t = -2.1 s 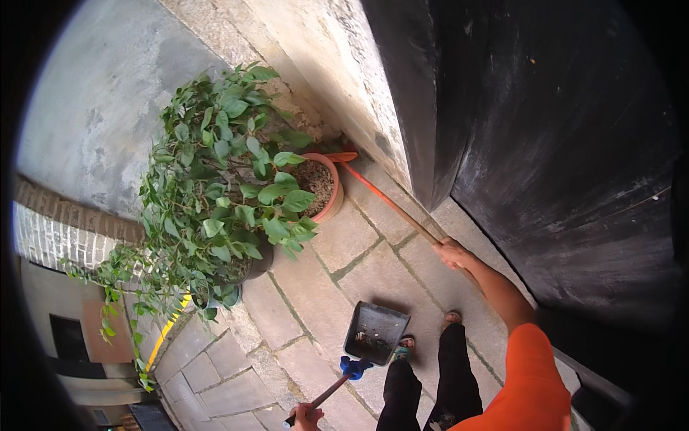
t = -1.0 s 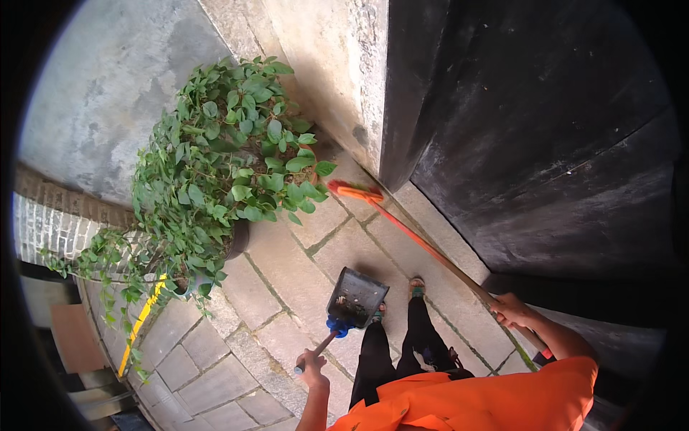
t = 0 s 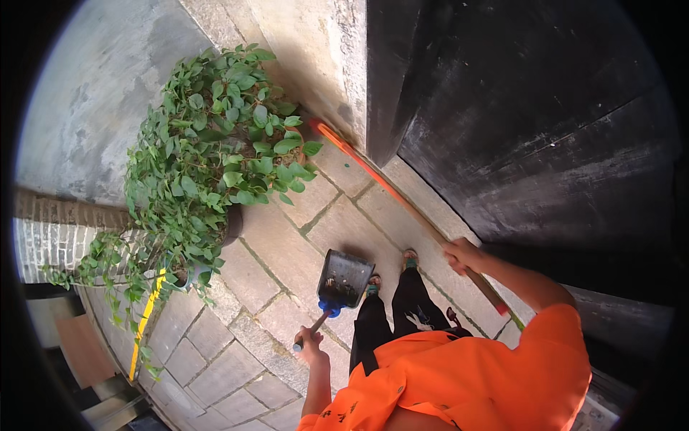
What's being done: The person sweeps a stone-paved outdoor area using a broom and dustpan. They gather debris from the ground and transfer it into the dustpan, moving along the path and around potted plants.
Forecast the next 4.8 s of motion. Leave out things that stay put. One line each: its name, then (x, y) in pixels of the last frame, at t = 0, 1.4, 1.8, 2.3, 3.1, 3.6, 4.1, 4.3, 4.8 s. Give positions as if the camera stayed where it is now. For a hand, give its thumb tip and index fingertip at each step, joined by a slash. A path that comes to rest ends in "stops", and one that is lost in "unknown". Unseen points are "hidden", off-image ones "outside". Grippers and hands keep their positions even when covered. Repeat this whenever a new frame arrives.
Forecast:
orange broom with long handle: (407, 207) (474, 324) (451, 307) (393, 253) (440, 340) (480, 361) (474, 387) (465, 382) (427, 343)
black dustpan with blue joint and long handle: (344, 280) (366, 299) (375, 295) (344, 267) (354, 246) (382, 256) (438, 274) (452, 275) (460, 267)
left hand: (302, 328)/(307, 332) (301, 322)/(304, 328) (296, 305)/(298, 312) (267, 285)/(271, 291) (295, 229)/(293, 236) (333, 229)/(329, 235) (414, 241)/(407, 244) (440, 246)/(433, 247) (457, 248)/(450, 248)
right hand: (443, 244)/(449, 256) (491, 376)/(493, 379) (469, 366)/(472, 366) (418, 292)/(417, 290) (426, 406)/(427, 411) (488, 399)/(490, 397) outside outside (385, 379)/(379, 381)

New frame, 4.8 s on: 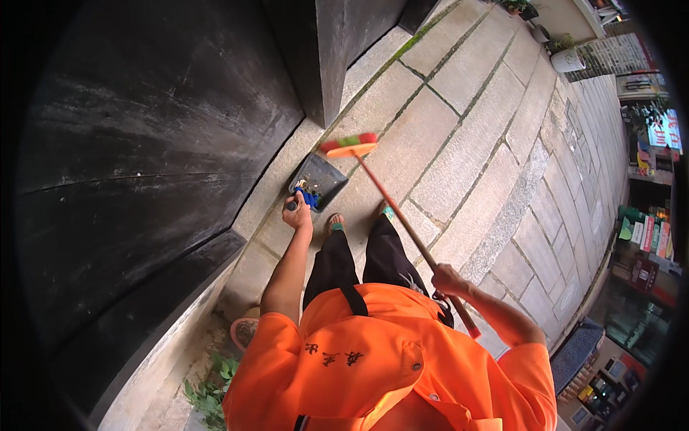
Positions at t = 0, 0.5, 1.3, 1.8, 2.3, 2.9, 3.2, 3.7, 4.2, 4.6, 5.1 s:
orange broom with long handle: (404, 223) (444, 189) (432, 224) (411, 276) (402, 218) (414, 238) (409, 237) (437, 275) (502, 248) (537, 249) (559, 205)
black dustpan with blue joint and long handle: (318, 183) (315, 194) (307, 204) (308, 212) (298, 221) (297, 221) (303, 217) (322, 209) (410, 152) (448, 136) (477, 109)
left hand: (296, 193)/(298, 199) (277, 208)/(282, 213) (272, 226)/(278, 231) (275, 234)/(280, 238) (259, 253)/(264, 255) (262, 254)/(267, 256) (272, 246)/(276, 249) (276, 226)/(280, 230) (326, 174)/(333, 182) (389, 122)/(388, 131) (444, 76)/(438, 83)
right hand: (439, 274)/(442, 277) (473, 240)/(476, 245) (471, 281)/(472, 281) (453, 322)/(458, 323) (428, 264)/(431, 266) (458, 289)/(462, 288) (436, 285)/(440, 281) (470, 324)/(471, 321) (498, 302)/(498, 304) (531, 267)/(534, 273) (559, 213)/(562, 218)

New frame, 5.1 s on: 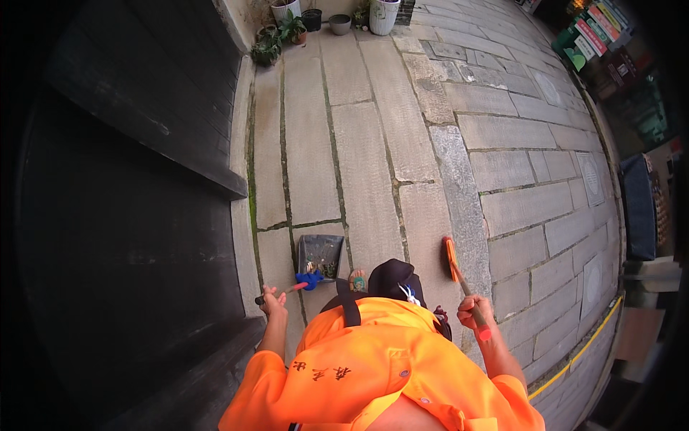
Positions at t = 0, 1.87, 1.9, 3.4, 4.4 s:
orange broom with long handle: (464, 287) (329, 6) (326, 7) (313, 28) (278, 42)
black dustpan with blue joint and long handle: (320, 259) (272, 81) (273, 80) (262, 89) (252, 99)
left hand: (264, 286)/(269, 289) (242, 102)/(248, 109) (242, 101)/(248, 107) (233, 109)/(238, 114) (232, 117)/(236, 122)
right hand: (468, 297)/(475, 300) (336, 12)/(337, 12) (330, 14)/(332, 14) (327, 35)/(328, 36) (301, 33)/(303, 36)

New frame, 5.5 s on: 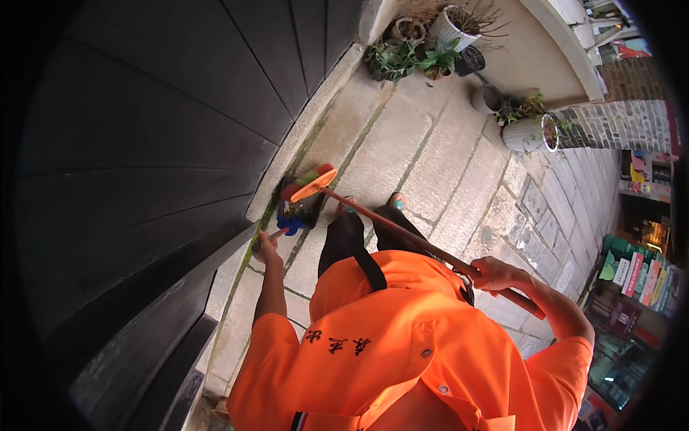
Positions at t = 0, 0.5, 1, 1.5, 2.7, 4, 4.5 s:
orange broom with long handle: (415, 239) (437, 203) (432, 288) (433, 266) (416, 306) (491, 331) (518, 335)
black dustpan with blue joint and long handle: (298, 205) (313, 197) (319, 212) (301, 259) (290, 266) (425, 244) (496, 227)
left hand: (263, 230)/(266, 234) (283, 217)/(287, 221) (277, 226)/(279, 230) (250, 278)/(253, 281) (249, 282)/(252, 283) (399, 232)/(394, 233) (486, 208)/(481, 209)
right hand: (475, 281)/(477, 279) (449, 248)/(451, 245) (460, 340)/(462, 338) (437, 300)/(439, 301) (422, 346)/(423, 346) (471, 373)/(470, 372) (506, 352)/(506, 353)

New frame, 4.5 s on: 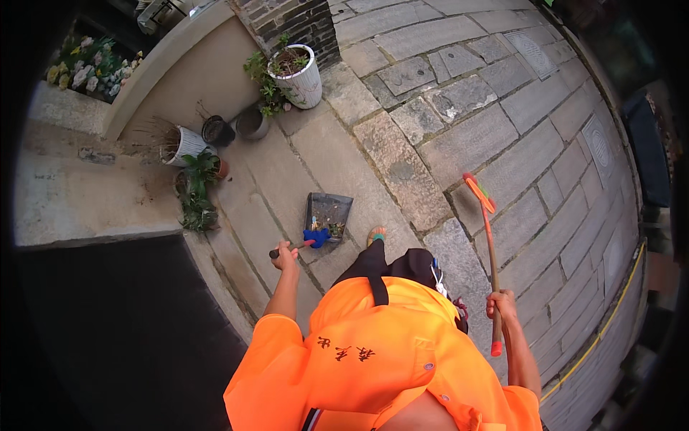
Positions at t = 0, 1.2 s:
black dustpan with blue joint and long handle: (327, 218) (420, 81)
left hand: (282, 241)/(285, 243) (384, 77)/(385, 82)
right hand: (491, 296)/(493, 298) (519, 135)/(521, 137)

